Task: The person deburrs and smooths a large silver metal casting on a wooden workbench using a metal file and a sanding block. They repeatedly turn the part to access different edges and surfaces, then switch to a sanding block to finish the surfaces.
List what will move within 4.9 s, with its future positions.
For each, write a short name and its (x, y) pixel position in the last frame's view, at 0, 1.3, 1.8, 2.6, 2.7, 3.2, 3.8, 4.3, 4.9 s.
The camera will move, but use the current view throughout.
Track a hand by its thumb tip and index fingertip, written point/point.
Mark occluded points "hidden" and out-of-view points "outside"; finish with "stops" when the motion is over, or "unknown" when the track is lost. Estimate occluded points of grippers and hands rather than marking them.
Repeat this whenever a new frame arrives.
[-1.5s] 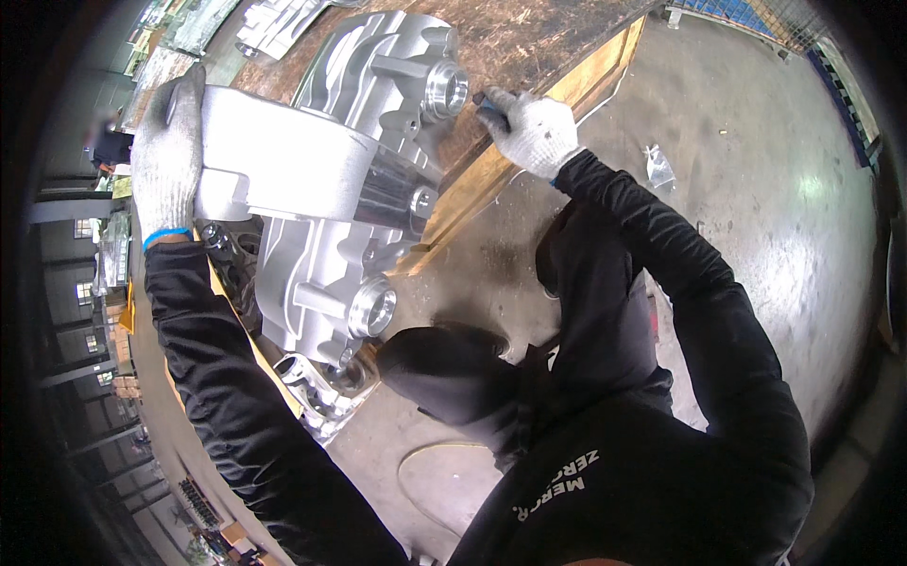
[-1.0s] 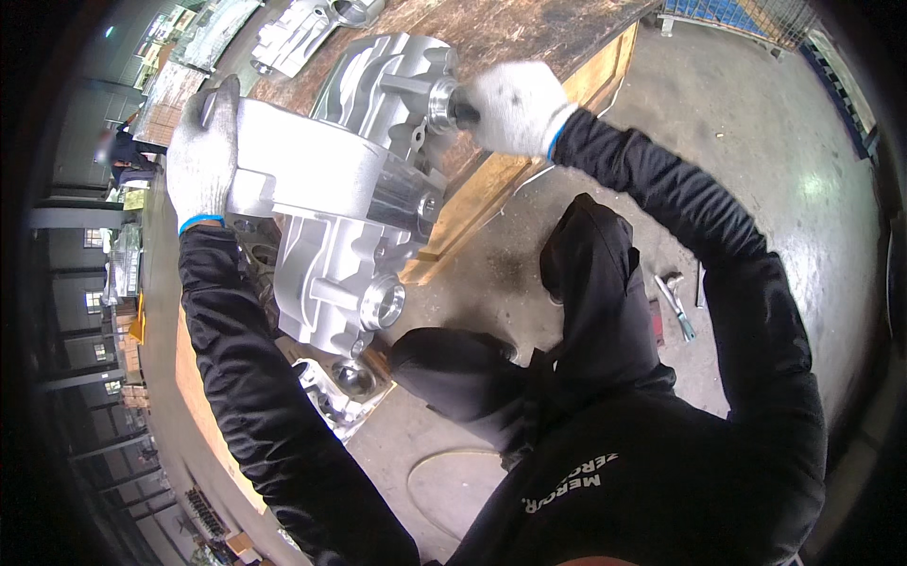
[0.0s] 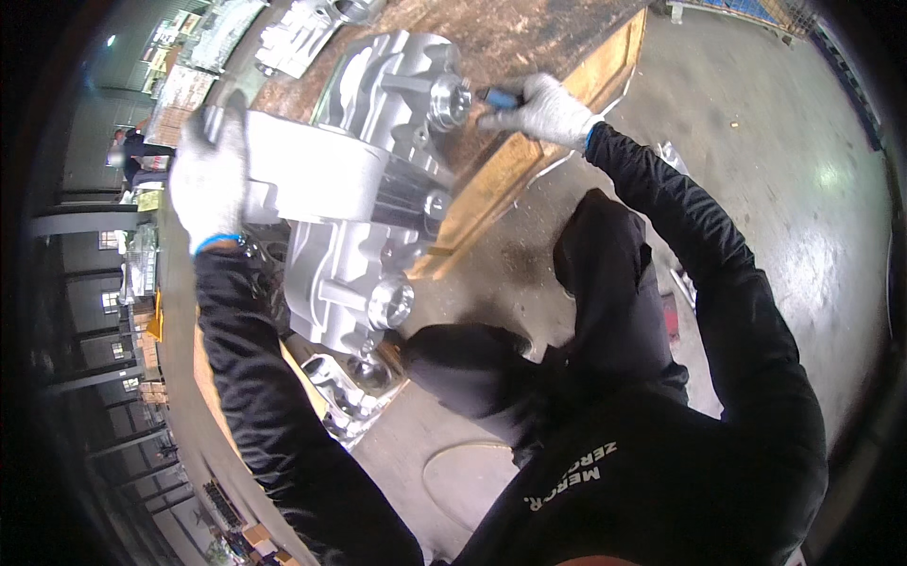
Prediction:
large silver metal casting: (361, 191) (365, 168) (364, 162) (366, 165) (364, 164) (359, 167) (359, 180) (348, 193) (357, 171)
blue-handled deburring tool: (499, 98) (507, 166) (489, 227) (507, 146) (512, 159) (450, 99) hidden hidden hidden
left hand: (233, 103)/(199, 108) (234, 93)/(212, 81) (236, 96)/(213, 82) (236, 94)/(208, 83) (235, 94)/(207, 83) (235, 90)/(219, 79) (211, 102)/(218, 84) (199, 113)/(219, 74) (202, 112)/(217, 78)
right hand: (481, 108)/(487, 91) (508, 177)/(502, 156) (500, 236)/(506, 223) (499, 143)/(501, 144) (505, 164)/(501, 162) (438, 123)/(430, 88) (333, 110)/(341, 100) (282, 169)/(287, 147) (229, 62)/(246, 48)

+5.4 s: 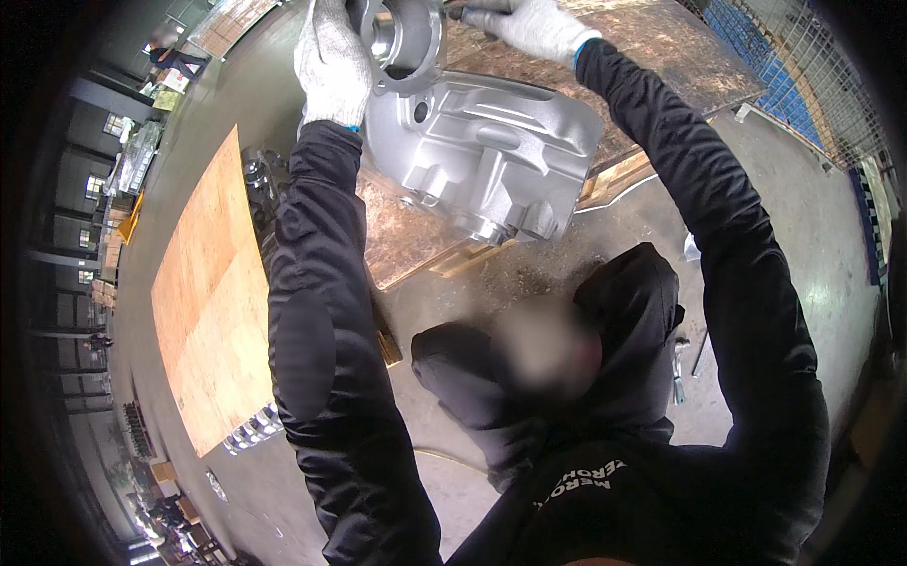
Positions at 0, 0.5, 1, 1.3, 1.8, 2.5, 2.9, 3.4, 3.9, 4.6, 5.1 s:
large silver metal casting: (468, 146) (480, 135) (468, 151) (458, 155) (454, 155) (459, 160) (499, 185) (486, 170) (507, 173) (468, 167) (453, 169)
blue-handled deburring tool: (465, 11) (473, 51) (571, 140) (505, 86) (511, 104) (598, 182) (556, 178) (553, 193) (547, 211) (540, 234) (537, 238)
left hand: (324, 7)/outside outside (388, 10)/outside (385, 5)/outside (381, 2)/outside (382, 2)/outside (527, 106)/(526, 95) (517, 109)/(507, 108) (534, 102)/(516, 114) (501, 105)/(479, 88) (462, 97)/(462, 85)
right hand: (460, 19)/(451, 9) (467, 56)/(464, 43) (568, 118)/(552, 118) (497, 98)/(489, 76) (507, 116)/(493, 88) (593, 187)/(579, 167) (559, 182)/(542, 156) (558, 201)/(538, 184) (570, 214)/(555, 201) (529, 237)/(537, 226) (531, 240)/(542, 225)

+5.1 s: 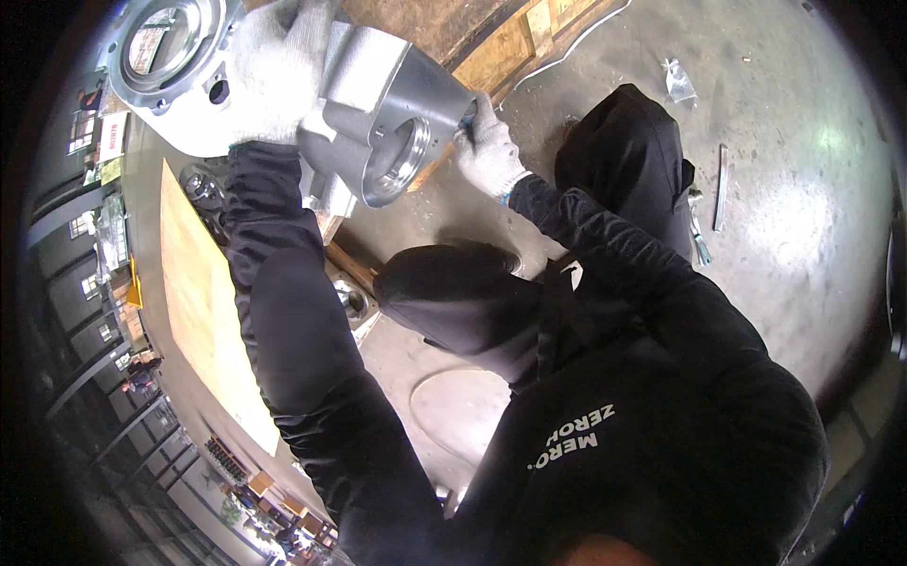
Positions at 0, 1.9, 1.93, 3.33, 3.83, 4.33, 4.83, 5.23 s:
large silver metal casting: (312, 99) (288, 89) stops
blue-handled deburring tool: (466, 122) (519, 142) (534, 140) (686, 240) (684, 250) stops
maroon abrasive sanding pad: hidden hidden hidden (607, 223) (607, 223) (594, 220) (739, 110) (533, 163)
left hand: (293, 25)/(296, 12) (339, 194)/(315, 176) (357, 234)/(339, 220) (416, 167)/(412, 180) (465, 178)/(474, 186) (436, 204)/(442, 208) (463, 192)/(476, 178) (453, 216)/(506, 167)
right hand: (459, 127)/(466, 106) (495, 110)/(487, 123) (510, 108)/(502, 122) (674, 244)/(678, 235) (618, 242)/(631, 234) (614, 229)/(623, 227) (769, 152)/(768, 132) (587, 148)/(573, 104)

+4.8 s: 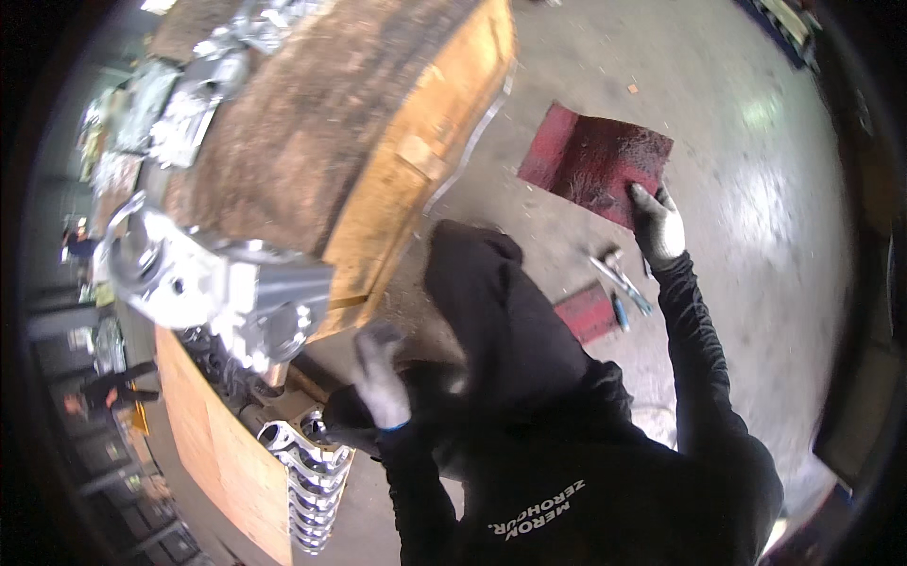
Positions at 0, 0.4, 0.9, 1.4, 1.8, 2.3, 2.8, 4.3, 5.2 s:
large silver metal casting: (220, 290) (220, 290) (220, 290) (220, 290) (220, 290) (220, 290) (220, 290) (212, 262) (211, 255)
maroon abrasive sanding pad: (595, 164) (399, 306) (381, 343) (356, 355) (351, 332) (350, 335) (335, 332) (332, 298) (331, 284)
left hand: (361, 339)/(376, 323) (354, 359)/(380, 315) (378, 363)/(373, 344) (349, 369)/(351, 342) (354, 344)/(350, 324) (358, 345)/(350, 321) (351, 356)/(361, 339) (260, 228)/(251, 215) (264, 200)/(253, 194)
right hand: (639, 188)/(635, 167) (426, 285)/(415, 248) (381, 337)/(367, 306) (361, 367)/(345, 330) (365, 375)/(352, 313) (372, 391)/(347, 344) (377, 355)/(345, 324) (335, 316)/(319, 300) (354, 307)/(326, 293)

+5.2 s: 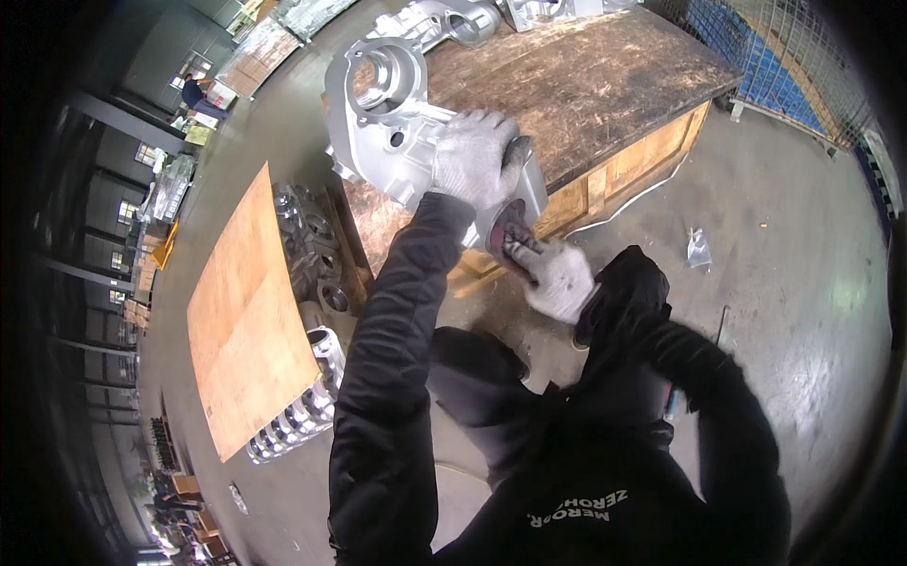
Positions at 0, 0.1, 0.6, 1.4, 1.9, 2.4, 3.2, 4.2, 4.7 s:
large silver metal casting: (425, 149) (425, 144) (413, 149) (418, 153) (429, 151) (443, 175) (438, 181) (445, 179) (419, 168)
maroon abrasive sanding pad: (513, 241) (512, 240) (524, 226) (517, 231) (535, 214) (521, 108) (394, 116) (409, 96) (417, 89)
left hand: (526, 142)/(512, 130) (523, 145)/(511, 133) (541, 150)/(523, 142) (519, 142)/(506, 130) (532, 143)/(517, 134) (355, 115)/(343, 90) (349, 55)/(363, 50) (333, 52)/(372, 52) (333, 53)/(368, 50)
right hand: (525, 269)/(509, 244) (516, 267)/(510, 247) (524, 225)/(512, 205) (521, 223)/(508, 222) (560, 231)/(546, 222) (541, 143)/(517, 93) (414, 116)/(416, 114) (433, 110)/(430, 100) (432, 78)/(420, 74)

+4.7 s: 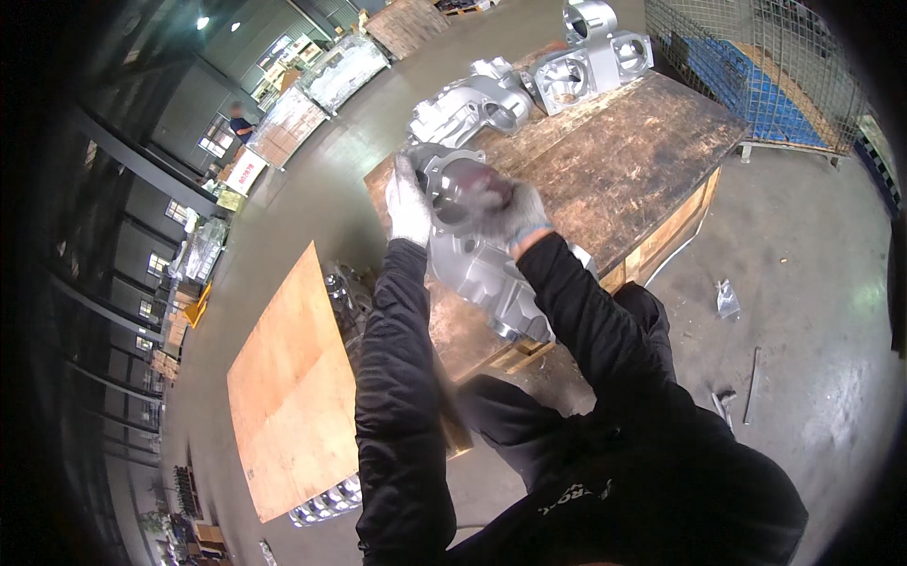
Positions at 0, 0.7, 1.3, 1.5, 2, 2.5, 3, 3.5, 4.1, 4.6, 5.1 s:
large silver metal casting: (479, 262) (509, 264) (506, 273) (500, 268) (496, 269) (504, 280) (497, 250) (500, 284) (502, 292) (502, 264) (508, 274)
maroon abrasive sanding pad: (479, 191) (468, 184) (464, 207) (499, 191) (609, 230) (600, 309) (485, 315) (508, 300) (494, 314) (516, 284) (502, 311)
left hand: (399, 155)/(428, 151) (402, 148)/(428, 148) (398, 156)/(431, 152) (392, 155)/(422, 153) (417, 164)/(411, 155) (464, 148)/(441, 145) (416, 202)/(402, 175) (458, 275)/(449, 257) (445, 280)/(446, 259) (435, 276)/(443, 249) (450, 272)/(444, 252)
right hand: (491, 180)/(481, 177) (498, 188)/(494, 179) (490, 214)/(475, 199) (532, 197)/(510, 184) (624, 249)/(612, 233) (592, 327)/(575, 304) (523, 326)/(489, 313) (526, 326)/(517, 315) (519, 330)/(511, 325) (528, 273)/(524, 277) (518, 341)/(506, 327)

